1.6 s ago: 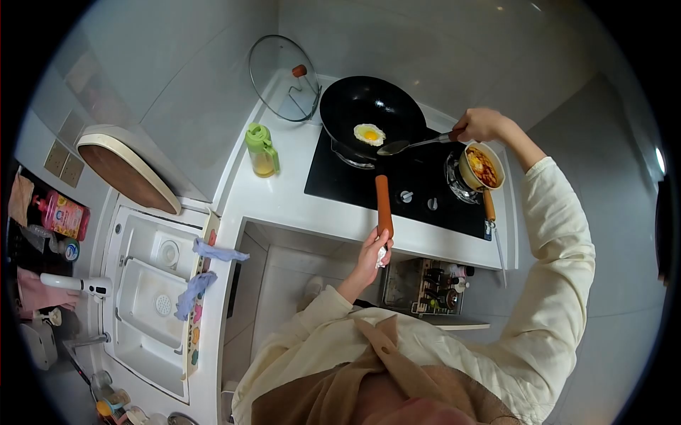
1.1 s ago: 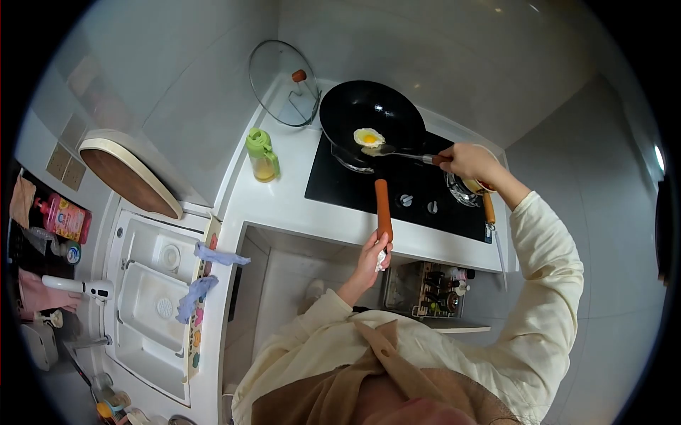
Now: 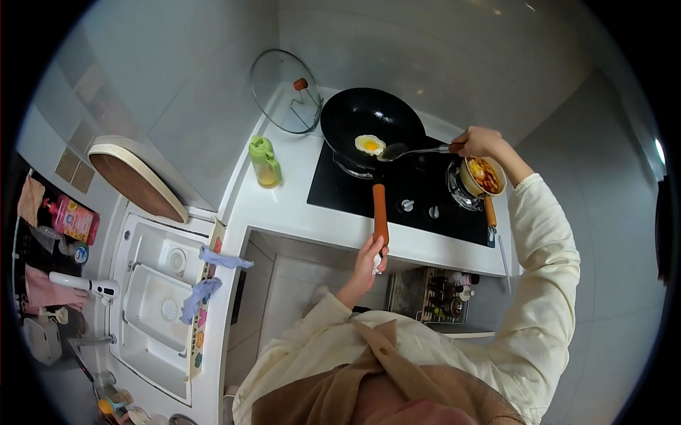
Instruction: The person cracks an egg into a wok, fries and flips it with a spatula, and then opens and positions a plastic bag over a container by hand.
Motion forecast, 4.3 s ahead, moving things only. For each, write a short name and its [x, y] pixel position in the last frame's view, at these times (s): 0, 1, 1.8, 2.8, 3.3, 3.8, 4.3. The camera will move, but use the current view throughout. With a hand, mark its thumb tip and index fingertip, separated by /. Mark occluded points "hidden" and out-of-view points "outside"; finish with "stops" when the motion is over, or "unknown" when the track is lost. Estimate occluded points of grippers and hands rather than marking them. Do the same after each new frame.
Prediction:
black wok with wooden handle: [372, 131] [374, 124] [375, 124] [362, 123] [359, 120] [361, 120] [370, 120]
metal spatula with wooden handle: [426, 150] [428, 133] [433, 149] [377, 153] [365, 152] [391, 159] [416, 150]
fried egg: [369, 145] [371, 141] [372, 140] [354, 135] [348, 132] [350, 131] [365, 135]
crumpled white tissue: [377, 263] [359, 257] [358, 259] [362, 258] [359, 256] [352, 255] [352, 256]
left hand: [380, 238]/[385, 239] [361, 234]/[367, 234] [361, 232]/[365, 239] [367, 235]/[373, 239] [366, 234]/[373, 235] [358, 232]/[365, 231] [355, 232]/[361, 234]
right hand: [460, 153]/[455, 144] [469, 136]/[459, 124] [465, 147]/[466, 142] [401, 160]/[414, 162] [387, 161]/[402, 167] [425, 169]/[427, 167] [457, 161]/[452, 150]

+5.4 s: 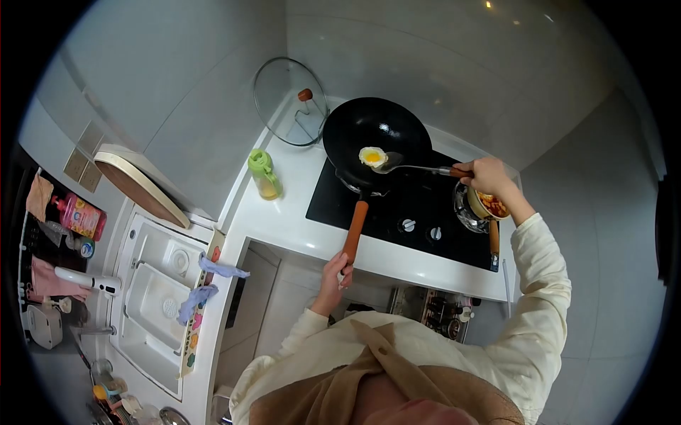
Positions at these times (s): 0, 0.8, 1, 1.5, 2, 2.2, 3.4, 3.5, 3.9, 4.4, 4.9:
black wok with wooden handle: [377, 141] [376, 141] [375, 140] [367, 139] [357, 139] [355, 138] [367, 138] [369, 136] [374, 137] stops
metal spatula with wooden handle: [422, 167] [430, 156] [435, 162] [393, 175] [363, 167] [359, 171] [422, 161] [430, 161] [423, 157] [419, 156] [432, 144]
fried egg: [372, 156] [372, 154] [372, 154] [362, 153] [348, 149] [345, 149] [362, 151] [365, 151] [370, 152] [367, 149] [364, 146]
right hand: [466, 181]/[459, 167] [471, 168]/[463, 155] [477, 169]/[470, 158] [423, 182]/[431, 183] [383, 182]/[397, 186] [377, 183]/[390, 189] [470, 170]/[463, 157] [476, 165]/[468, 152] [472, 163]/[462, 150] [463, 170]/[455, 155] [470, 157]/[462, 144]

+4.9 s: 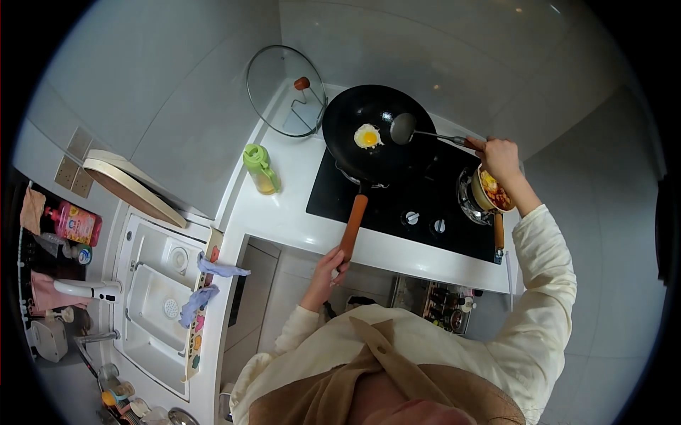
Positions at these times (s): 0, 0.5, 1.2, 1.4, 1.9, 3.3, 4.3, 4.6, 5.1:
black wok with wooden handle: [379, 131] [371, 133] [360, 135] [358, 135] [360, 134] [372, 133] [392, 140] [392, 140] [383, 133]
metal spatula with wooden handle: [438, 136] [428, 152] [403, 172] [394, 169] [419, 162] [427, 106] [465, 148] [450, 168] [406, 180]
crumpled white tissue: [334, 274] [334, 273] [331, 273] [330, 273] [327, 271] [318, 267] hidden hidden [328, 264]
left hand: [341, 251]/[351, 251] [341, 250]/[349, 256] [340, 250]/[347, 254] [339, 249]/[347, 254] [335, 248]/[343, 251] [319, 246]/[331, 252] [418, 225]/[417, 213] [375, 269]/[379, 269] [327, 232]/[348, 232]
right hand: [478, 151]/[470, 137] [467, 162]/[458, 151] [436, 184]/[438, 177] [427, 189]/[429, 179] [462, 176]/[460, 163] [476, 101]/[465, 94] [506, 155]/[502, 151] [487, 170]/[485, 166] [434, 208]/[435, 200]

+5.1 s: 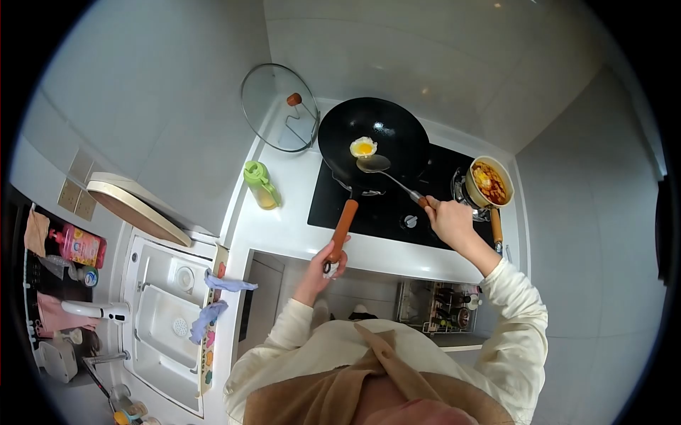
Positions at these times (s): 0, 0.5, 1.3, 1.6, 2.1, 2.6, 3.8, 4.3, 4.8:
metal spatula with wooden handle: [399, 184] [388, 175] [402, 125] [417, 142] [413, 161] [404, 175] [378, 155] [384, 158] [402, 167]
fried egg: [363, 148] [358, 140] [351, 146] [355, 158] [348, 158] [348, 158] [348, 110] [352, 116] [365, 135]
crumpled white tissue: [332, 270] [328, 268] [320, 265] [318, 264] [317, 265] [316, 265] [311, 263] [308, 260] [306, 258]
left hand: [328, 240]/[349, 238] [330, 243]/[347, 241] [323, 240]/[340, 238] [321, 239]/[339, 238] [322, 240]/[338, 237] [322, 239]/[338, 237] [320, 239]/[335, 237] [316, 237]/[332, 236] [313, 235]/[330, 234]
right hand: [429, 208]/[429, 200] [418, 204]/[420, 192] [446, 116]/[436, 112] [460, 132]/[453, 129] [446, 155]/[446, 151] [449, 167]/[446, 166] [398, 191]/[406, 189] [411, 196]/[418, 193] [431, 195]/[439, 192]

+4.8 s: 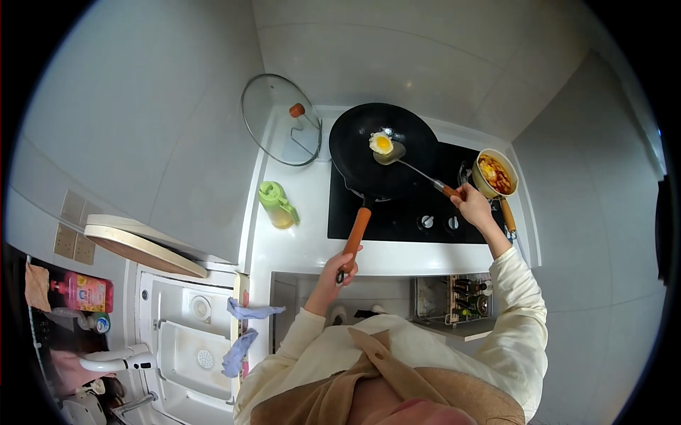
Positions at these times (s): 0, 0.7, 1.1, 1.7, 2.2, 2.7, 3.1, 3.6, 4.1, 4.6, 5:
metal spatula with wooden handle: [420, 172] [398, 162] [430, 166] [442, 182] [437, 177] [430, 183] [429, 171] [425, 170] [416, 163] [415, 165] [415, 169]
fried egg: [381, 143] [361, 126] [393, 134] [381, 169] stops
crumpled white tissue: [343, 276] [342, 278] [342, 277] [341, 283] [335, 294] [314, 313] [306, 315] [304, 316] [328, 295] [344, 290] [356, 286]
left hand: [348, 253]/[362, 248] [348, 253]/[362, 249] [349, 253]/[361, 248] [334, 255]/[360, 256] [326, 267]/[355, 267] [307, 289]/[330, 288] [298, 292]/[318, 290] [296, 294]/[314, 291] [325, 268]/[342, 269] [386, 264]/[381, 250] [386, 263]/[382, 251]
right hand: [451, 198]/[458, 194] [428, 195]/[432, 192] [460, 205]/[466, 199] [486, 228]/[482, 217] [473, 219]/[480, 211] [465, 208]/[471, 205] [471, 195]/[473, 186] [471, 189]/[464, 182] [456, 188]/[450, 179] [451, 197]/[444, 185] [446, 206]/[442, 185]

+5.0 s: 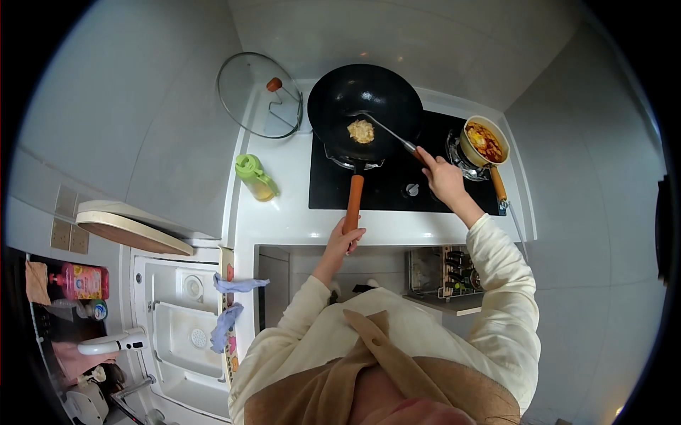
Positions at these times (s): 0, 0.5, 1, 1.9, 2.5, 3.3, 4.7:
metal spatula with wooden handle: [392, 133] [408, 125] [401, 127] [408, 138] [405, 141] [402, 125] [397, 127]
crumpled white tissue: [333, 255] [348, 250] [348, 250] [345, 255] stops
left hand: [364, 229]/[361, 218] [362, 227]/[360, 219] [355, 225]/[362, 225] [351, 231]/[356, 235] stops
right hand: [426, 170]/[420, 148] [444, 158]/[443, 140] [430, 168]/[431, 145] [442, 167]/[435, 161] [440, 165]/[432, 163] [443, 147]/[435, 144] [436, 150]/[429, 144]

